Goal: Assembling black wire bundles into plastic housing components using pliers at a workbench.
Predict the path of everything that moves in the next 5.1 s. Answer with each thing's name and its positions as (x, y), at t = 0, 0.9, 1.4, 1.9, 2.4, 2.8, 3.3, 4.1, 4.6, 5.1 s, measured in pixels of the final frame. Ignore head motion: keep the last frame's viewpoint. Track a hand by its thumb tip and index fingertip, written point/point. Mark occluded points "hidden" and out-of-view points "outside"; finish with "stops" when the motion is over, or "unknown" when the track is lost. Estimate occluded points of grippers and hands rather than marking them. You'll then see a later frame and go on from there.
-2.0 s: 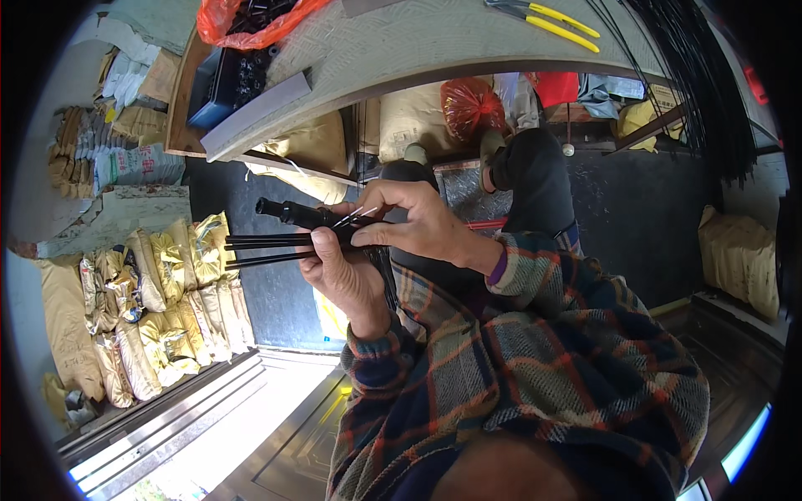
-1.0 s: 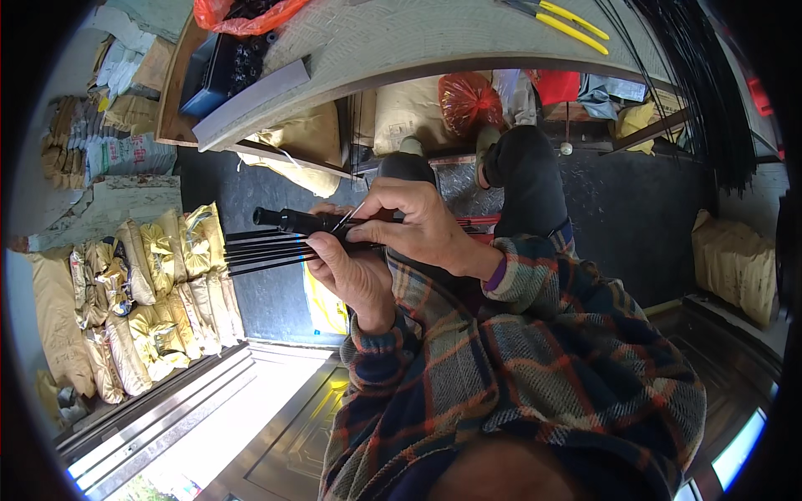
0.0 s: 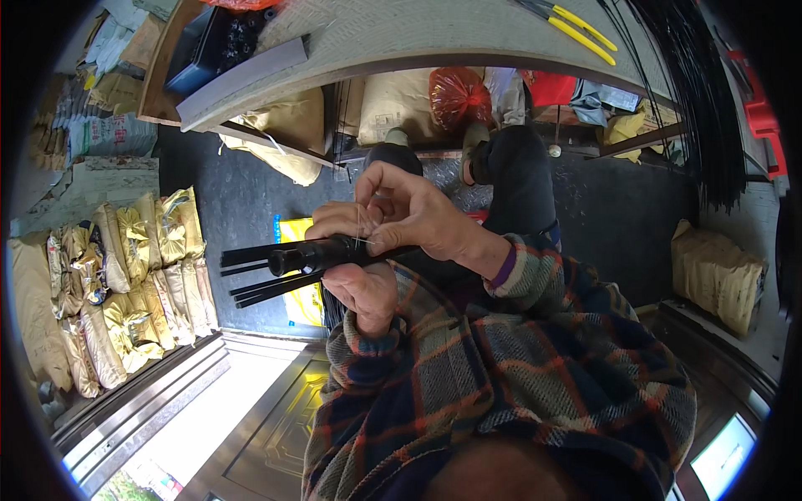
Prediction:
yellow-handled pliers: (564, 25) (561, 13) (511, 150) (511, 160) (510, 188) (537, 238) (537, 207) (534, 210) (541, 256) (533, 263)
black wire rib bundle with plastic sleeve: (323, 257) (383, 198) (395, 215) (397, 211) (407, 213) (425, 247) (428, 242) (444, 238) (442, 264) (410, 283)
left hand: (327, 280)/(353, 229) (429, 195)/(417, 192) (437, 211)/(418, 203) (436, 211)/(419, 201) (444, 217)/(426, 204) (450, 241)/(443, 229) (457, 236)/(447, 222) (461, 241)/(454, 213) (466, 284)/(485, 223) (457, 318)/(462, 244)
right hand: (363, 257)/(355, 205) (553, 42)/(553, 51) (529, 132)/(515, 123) (521, 131)/(508, 132) (531, 157)/(524, 158) (582, 253)/(557, 242) (576, 213)/(546, 191) (596, 209)/(564, 195) (588, 295)/(549, 261) (562, 275)/(534, 259)

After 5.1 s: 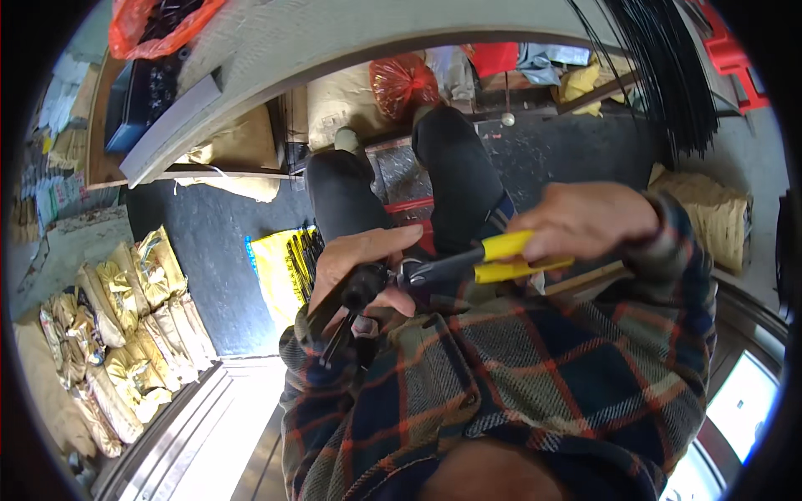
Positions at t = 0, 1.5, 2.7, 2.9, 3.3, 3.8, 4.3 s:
yellow-handled pliers: (479, 261) (427, 190) (418, 237) (448, 253) (412, 200) (439, 206) (349, 247)
black wire rib bundle with plastic sleeve: (360, 292) (321, 258) (311, 282) (323, 292) (308, 266) (312, 227) (265, 211)
left hand: (411, 323)/(412, 242) (377, 238)/(314, 170) (379, 295)/(353, 217) (370, 294)/(363, 224) (363, 267)/(347, 212) (284, 257)/(347, 188) (225, 233)/(314, 198)
right hand: (524, 261)/(493, 247) (445, 222)/(432, 195) (475, 268)/(430, 221) (484, 260)/(446, 240) (457, 195)/(431, 175) (471, 220)/(460, 200) (387, 272)/(380, 281)

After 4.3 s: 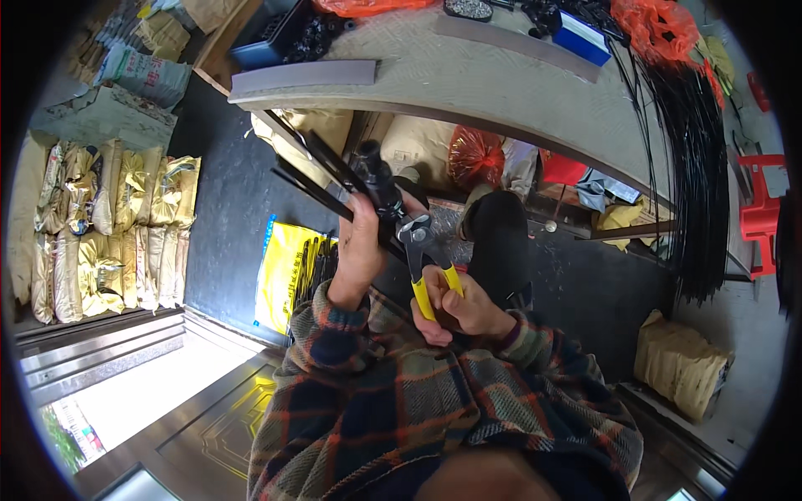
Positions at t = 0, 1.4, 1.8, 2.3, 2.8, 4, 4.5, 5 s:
yellow-handled pliers: (425, 267) (459, 232) (444, 239) (448, 237) (547, 60) (490, 153) (554, 233) (550, 228)
black wire rib bundle with plastic sleeve: (378, 200) (365, 222) (369, 219) (375, 214) (394, 196) (398, 197) (444, 258) (446, 264)
left hand: (344, 197)/(415, 213) (326, 216)/(384, 204) (337, 213)/(394, 201) (351, 211)/(398, 198) (374, 181)/(411, 173) (395, 198)/(441, 172) (445, 262)/(472, 248) (464, 284)/(477, 242)
right hand: (454, 299)/(433, 306) (475, 260)/(466, 227) (454, 259)/(448, 235) (458, 258)/(459, 231) (528, 72)/(529, 70) (448, 180)/(455, 161) (484, 266)/(485, 254) (477, 268)/(481, 252)

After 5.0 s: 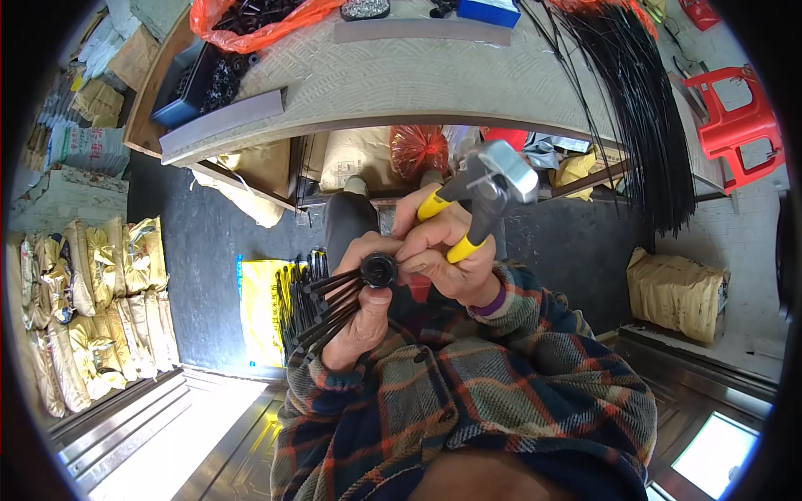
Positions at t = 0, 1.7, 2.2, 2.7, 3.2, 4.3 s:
yellow-handled pliers: (467, 214) (446, 190) (433, 222) (451, 50) (416, 197) (417, 214)
black wire rib bundle with plastic sleeve: (370, 278) (344, 254) (325, 249) (312, 256) (319, 248) (327, 251)
left hand: (385, 296)/(401, 247) (347, 271)/(365, 225) (317, 249)/(359, 216) (292, 253)/(337, 221) (306, 257)/(350, 216) (307, 256)/(351, 215)
right hand: (400, 274)/(404, 256) (474, 169)/(433, 137) (471, 222)/(437, 207) (490, 77)/(464, 48) (453, 189)/(427, 171) (445, 212)/(429, 198)

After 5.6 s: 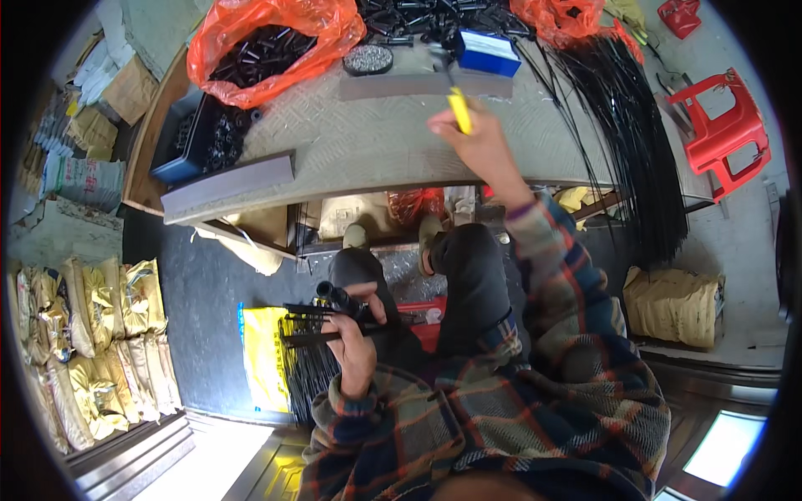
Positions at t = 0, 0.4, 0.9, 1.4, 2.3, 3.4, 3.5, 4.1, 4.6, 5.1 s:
yellow-handled pliers: (456, 100) (374, 84) (367, 138) (408, 293) (448, 305) (438, 309) (478, 307) (457, 301) (438, 310) (461, 329)
black wire rib bundle with plastic sleeve: (351, 314) (328, 305) (316, 319) (371, 341) (387, 355) (356, 349) (351, 348) (370, 348) (357, 349) (363, 359)
left hand: (334, 314)/(367, 287) (310, 307)/(345, 283) (302, 318)/(343, 277) (363, 349)/(397, 314) (390, 373)/(409, 324) (352, 356)/(386, 320) (344, 358)/(381, 316) (372, 357)/(388, 310) (364, 363)/(374, 307) (355, 372)/(388, 333)
right hand: (442, 128)/(442, 122) (391, 100)/(394, 91) (375, 176)/(379, 167) (411, 314)/(406, 302) (414, 353)/(411, 333) (437, 322)/(438, 311) (480, 305)/(479, 299) (472, 295)/(462, 275) (463, 310)/(448, 295) (484, 344)/(469, 334)

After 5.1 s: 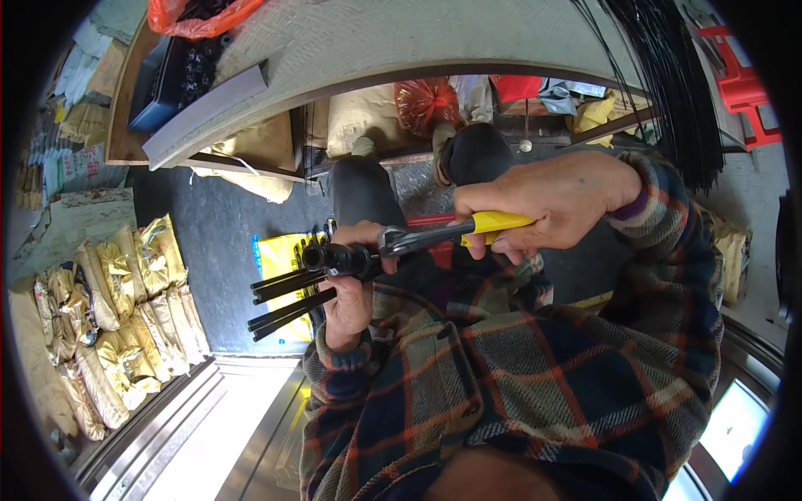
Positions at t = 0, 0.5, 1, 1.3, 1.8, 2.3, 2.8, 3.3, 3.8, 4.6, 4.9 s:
yellow-handled pliers: (466, 227) (459, 118) (479, 18) stops
black wire rib bundle with plastic sleeve: (347, 268) (330, 227) (388, 189) (450, 147) (363, 175) (303, 198) (282, 199) (286, 209) (406, 108) (429, 97) (404, 101)
small black plastic notched cap: hidden hidden hidden hidden hidden hidden (212, 77) (206, 65) (399, 63) (423, 60) (405, 70)
left hand: (332, 284)/(381, 236) (343, 226)/(360, 190) (213, 222)/(242, 194) (419, 202)/(383, 150) (372, 170)/(354, 147) (317, 217)/(312, 190) (290, 212)/(292, 192) (300, 215)/(290, 190) (435, 130)/(394, 91) (462, 117)/(422, 76) (429, 114)/(392, 79)
right hand: (498, 249)/(480, 235) (465, 139)/(457, 104) (455, 206)/(426, 169) (432, 151)/(435, 151) (384, 189)/(384, 172) (339, 218)/(356, 187) (226, 76)/(213, 74) (214, 69)/(206, 61) (415, 58)/(413, 46) (444, 66)/(437, 46) (419, 108)/(416, 58)

